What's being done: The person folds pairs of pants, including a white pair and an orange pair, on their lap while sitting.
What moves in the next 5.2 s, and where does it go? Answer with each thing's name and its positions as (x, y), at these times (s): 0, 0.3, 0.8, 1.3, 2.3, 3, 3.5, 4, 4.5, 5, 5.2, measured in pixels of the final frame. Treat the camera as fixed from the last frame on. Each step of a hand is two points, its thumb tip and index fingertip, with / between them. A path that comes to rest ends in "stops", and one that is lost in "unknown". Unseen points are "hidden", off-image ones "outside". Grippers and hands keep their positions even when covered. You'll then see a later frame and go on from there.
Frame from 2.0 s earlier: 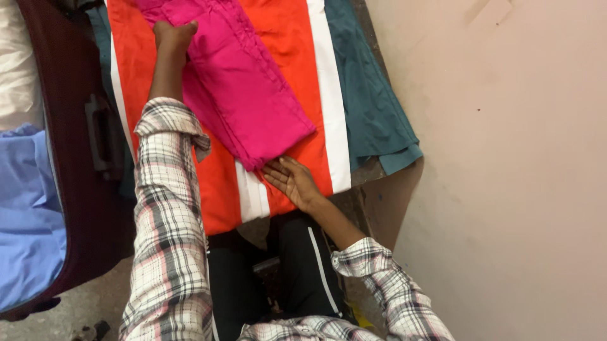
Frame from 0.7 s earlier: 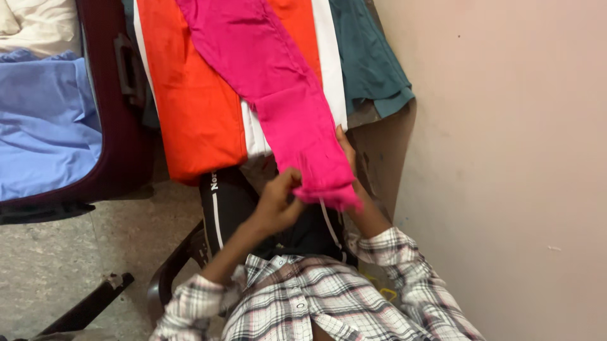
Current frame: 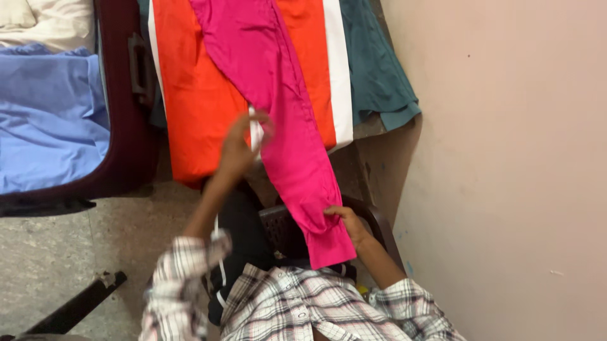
pink pants: (275, 99) (268, 94) (269, 91) (289, 60) (290, 67) (294, 83) (292, 83) (290, 83) (287, 89) (289, 92) (290, 93)
left hand: (268, 134)/(263, 120) (219, 34)/(197, 34) outside outside (286, 118)/(271, 110) (292, 191)/(305, 167) (310, 203)/(305, 175) (307, 204)/(309, 185) (311, 216)/(314, 195) (302, 214)/(303, 197) (296, 208)/(297, 193)
right hand: (327, 211)/(312, 210) (324, 213)/(312, 200) (339, 217)/(324, 209) (333, 177)/(321, 164) (314, 154)/(306, 150) (319, 172)/(314, 167) (316, 178)/(311, 172) (319, 182)/(313, 181) (322, 192)/(317, 190) stops

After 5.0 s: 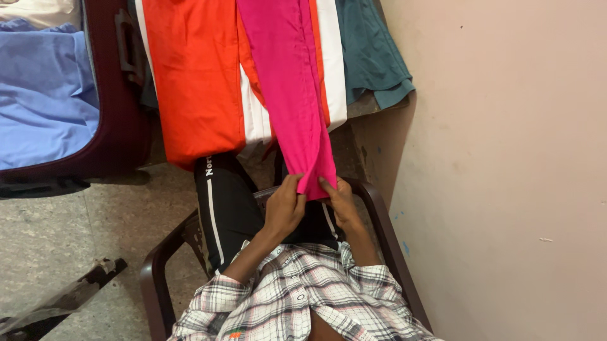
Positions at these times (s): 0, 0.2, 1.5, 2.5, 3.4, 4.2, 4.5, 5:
pink pants: (287, 76) (289, 77) (288, 76) (269, 60) (267, 38) hidden hidden hidden
left hand: (303, 193)/(303, 176) (297, 187)/(297, 173) (283, 188)/(284, 175) (185, 182)/(161, 182) outside unknown
right hand: (322, 178)/(316, 176) (324, 177)/(318, 174) (331, 183)/(325, 179) (328, 188)/(334, 178) (282, 14)/(284, 7) outside outside (266, 3)/outside

